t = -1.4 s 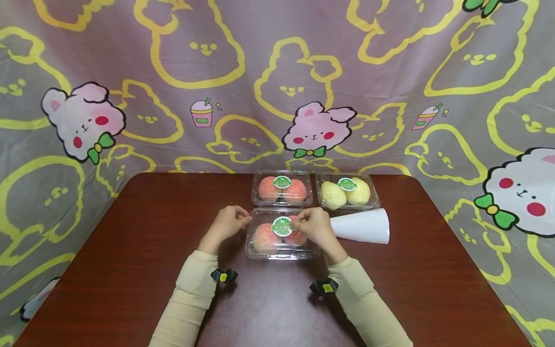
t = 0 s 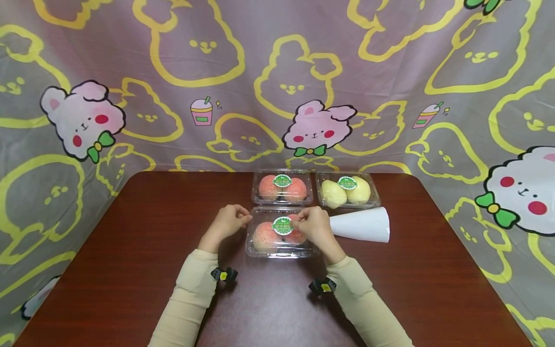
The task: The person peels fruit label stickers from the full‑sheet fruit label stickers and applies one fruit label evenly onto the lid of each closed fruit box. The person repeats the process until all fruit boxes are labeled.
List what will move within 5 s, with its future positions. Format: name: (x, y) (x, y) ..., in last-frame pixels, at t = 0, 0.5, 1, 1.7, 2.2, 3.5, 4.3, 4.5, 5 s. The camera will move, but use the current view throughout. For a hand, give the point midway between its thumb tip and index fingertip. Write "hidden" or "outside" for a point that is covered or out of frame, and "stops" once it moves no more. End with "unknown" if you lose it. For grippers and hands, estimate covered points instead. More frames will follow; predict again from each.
right hand: (294, 225) (294, 225) (294, 225) (287, 224) (284, 229) (278, 239) (286, 242) (289, 241) (296, 231)

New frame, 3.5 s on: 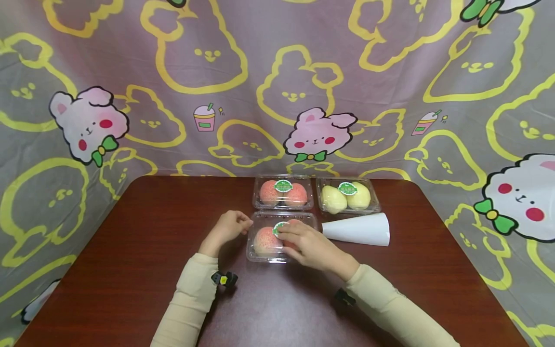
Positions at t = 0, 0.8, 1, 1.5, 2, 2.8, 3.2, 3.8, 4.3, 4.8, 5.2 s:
green and white fruit label sticker: (282, 229) (283, 231) (283, 231) (284, 231) (284, 231) (284, 231) (284, 231) (276, 230) (268, 229) (261, 228) (254, 227)
clear plastic box of red apples: (284, 238) (284, 238) (284, 238) (284, 238) (284, 238) (283, 239) (283, 239) (276, 238) (268, 237) (261, 236) (254, 235)
left hand: (250, 224) (250, 224) (250, 224) (250, 225) (249, 225) (249, 228) (249, 229) (242, 228) (234, 228) (227, 227) (221, 227)
right hand: (279, 243) (287, 246) (290, 245) (297, 235) (307, 227) (320, 236) (319, 238) (312, 237) (304, 236) (295, 235) (290, 234)

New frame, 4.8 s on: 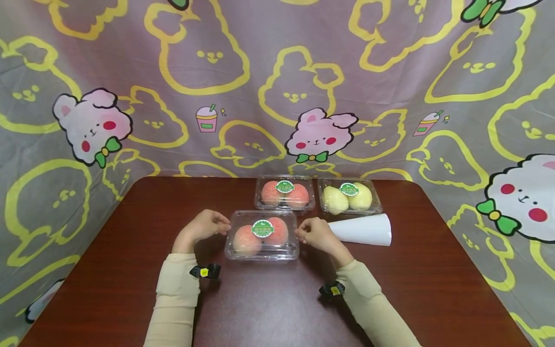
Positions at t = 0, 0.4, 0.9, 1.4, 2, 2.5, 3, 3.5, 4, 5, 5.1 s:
green and white fruit label sticker: (263, 228) (256, 228) (245, 226) (233, 225) (231, 225) (222, 223) (217, 221) (218, 220) (216, 214) (217, 206) (217, 205)
clear plastic box of red apples: (263, 236) (256, 235) (244, 234) (232, 232) (230, 232) (223, 231) (217, 229) (217, 228) (216, 223) (217, 213) (217, 213)
left hand: (229, 228) (223, 227) (213, 226) (201, 225) (198, 228) (190, 226) (184, 224) stops
right hand: (297, 235) (291, 234) (280, 234) (268, 232) (265, 236) (257, 236) (251, 234) (247, 248) (246, 242) (245, 233) (245, 232)

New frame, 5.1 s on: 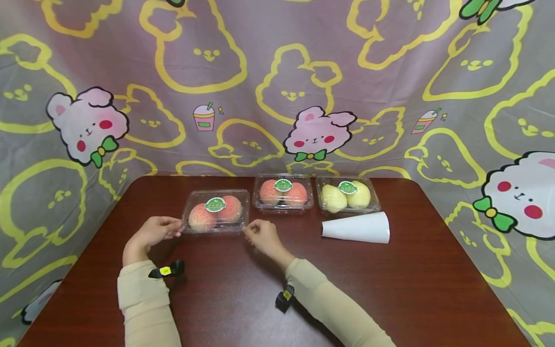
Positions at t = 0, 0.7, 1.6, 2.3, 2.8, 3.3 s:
green and white fruit label sticker: (215, 204) (215, 202) (216, 196) (217, 191) (216, 187) (217, 186)
clear plastic box of red apples: (215, 212) (215, 209) (216, 203) (217, 199) (216, 195) (217, 194)
left hand: (180, 225) (179, 222) (182, 217) (184, 212) (182, 208) (182, 205)
right hand: (243, 231) (243, 229) (243, 222) (243, 217) (241, 213) (239, 211)

